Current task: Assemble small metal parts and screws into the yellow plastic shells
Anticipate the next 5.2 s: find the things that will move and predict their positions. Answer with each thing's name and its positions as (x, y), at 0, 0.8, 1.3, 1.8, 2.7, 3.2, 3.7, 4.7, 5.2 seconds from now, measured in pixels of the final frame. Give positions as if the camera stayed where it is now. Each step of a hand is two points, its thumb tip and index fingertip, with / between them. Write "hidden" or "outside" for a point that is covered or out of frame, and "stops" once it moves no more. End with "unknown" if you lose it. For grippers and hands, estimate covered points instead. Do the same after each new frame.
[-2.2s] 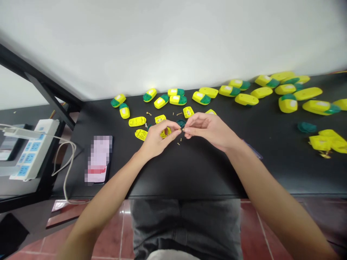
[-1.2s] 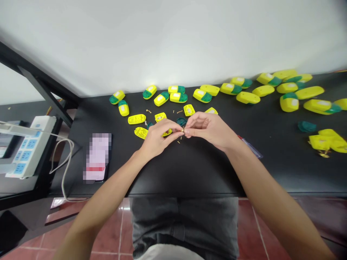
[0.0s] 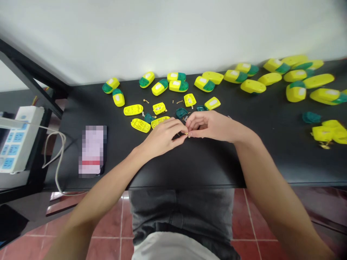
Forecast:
red and purple screwdriver: (260, 137) (260, 137) (260, 137) (260, 137) (247, 132) (242, 126) (233, 133) (201, 138) (198, 138)
small brass terminal: (188, 134) (189, 143) (190, 143) (190, 144) (192, 145) stops
left hand: (187, 135)/(186, 138) (187, 144)/(186, 144) (188, 143)/(186, 144) stops
right hand: (188, 137)/(187, 131) (191, 144)/(196, 141) (192, 144)/(199, 141) (191, 144)/(198, 142) (253, 145)/(259, 142) (256, 135)/(252, 129) (246, 132)/(247, 126) (210, 141)/(213, 138) (209, 140)/(206, 136)

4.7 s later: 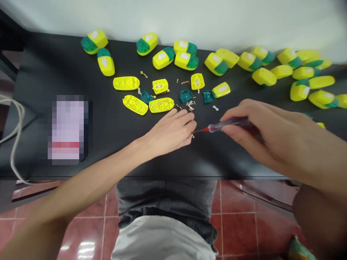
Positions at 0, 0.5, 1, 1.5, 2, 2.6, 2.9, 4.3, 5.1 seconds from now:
red and purple screwdriver: (223, 126) (221, 126) (221, 128) (221, 129) (219, 128) (216, 126) (216, 128) (215, 127) (208, 131)
right hand: (228, 131)/(226, 128) (224, 130)/(217, 125) (225, 133)/(225, 138) (225, 137)/(224, 128) unknown

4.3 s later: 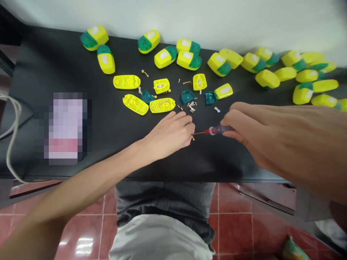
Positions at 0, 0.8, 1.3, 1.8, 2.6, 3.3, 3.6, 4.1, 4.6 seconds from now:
red and purple screwdriver: (217, 130) (209, 134) (211, 130) (219, 123) (234, 111) stops
open yellow plastic shell: (162, 105) (162, 105) (162, 105) (162, 105) (162, 105) (161, 106) (158, 102) (167, 108) (173, 107)
small brass terminal: (193, 138) (193, 138) (192, 139) (191, 138) (176, 97) hidden hidden hidden hidden
left hand: (190, 136)/(187, 136) (190, 136)/(186, 137) (190, 135)/(186, 138) (190, 137)/(186, 139) (175, 96)/(176, 99) (168, 114)/(166, 104) (166, 109)/(168, 99) (172, 102)/(173, 97) (173, 106)/(176, 92)
right hand: (242, 134)/(249, 146) (220, 138)/(229, 147) (214, 138)/(230, 146) unknown

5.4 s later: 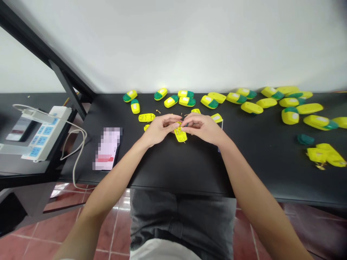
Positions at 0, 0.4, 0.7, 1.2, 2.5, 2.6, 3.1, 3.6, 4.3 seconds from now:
open yellow plastic shell: (180, 133) (180, 133) (180, 133) (181, 134) (180, 135) (180, 137) (179, 141) (179, 138) (178, 144)
left hand: (182, 125)/(183, 120) (183, 126)/(182, 120) (183, 126)/(182, 120) (183, 126)/(183, 121) (177, 129)/(183, 126) (177, 129)/(183, 126) (182, 133)/(185, 127) (182, 144)/(190, 131) (184, 134)/(182, 132)
right hand: (180, 131)/(182, 129) (180, 131)/(182, 130) (179, 132)/(183, 131) (179, 131)/(185, 127) (195, 130)/(194, 128) (195, 128)/(195, 127) (192, 130)/(188, 128) (192, 129)/(188, 128) (188, 126)/(183, 123)

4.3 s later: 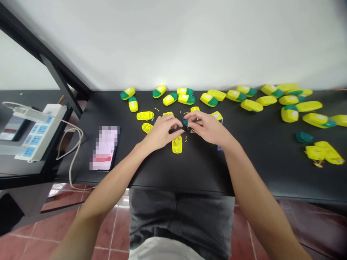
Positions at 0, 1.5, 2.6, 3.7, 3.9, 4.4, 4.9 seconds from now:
small silver metal plate: hidden (179, 131) (176, 138) (176, 138) (176, 137) (175, 139) hidden
left hand: (183, 132)/(181, 131) (175, 125)/(176, 128) (176, 140)/(177, 138) (176, 141)/(175, 140) (175, 140)/(175, 140) (184, 160)/(178, 142) (180, 159)/(177, 140)
right hand: (187, 125)/(182, 121) (180, 133)/(180, 133) (178, 137)/(177, 139) (178, 137)/(178, 139) (178, 137)/(178, 139) (176, 142)/(175, 144) (176, 141)/(177, 144)

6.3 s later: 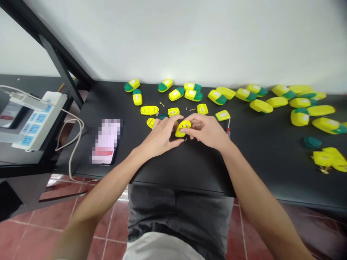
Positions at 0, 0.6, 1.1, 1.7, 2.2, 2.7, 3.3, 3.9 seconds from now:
open yellow plastic shell: (183, 129) (186, 120) (197, 127) (189, 143) stops
small silver metal plate: hidden (189, 146) (190, 148) (188, 141) (187, 134) (187, 133) (190, 134) (191, 137)
left hand: (181, 140)/(184, 120) (179, 130)/(180, 118) (188, 148)/(189, 150) (183, 139)/(180, 141) (185, 135)/(185, 134) (185, 133)/(185, 133) (188, 144)/(188, 136) (190, 143)/(187, 140)
right hand: (178, 131)/(182, 128) (182, 123)/(183, 119) (190, 130)/(194, 123) (186, 143)/(188, 136) (186, 136)/(188, 138) (186, 136)/(189, 137) (189, 137)/(190, 138) (190, 139)/(194, 140)

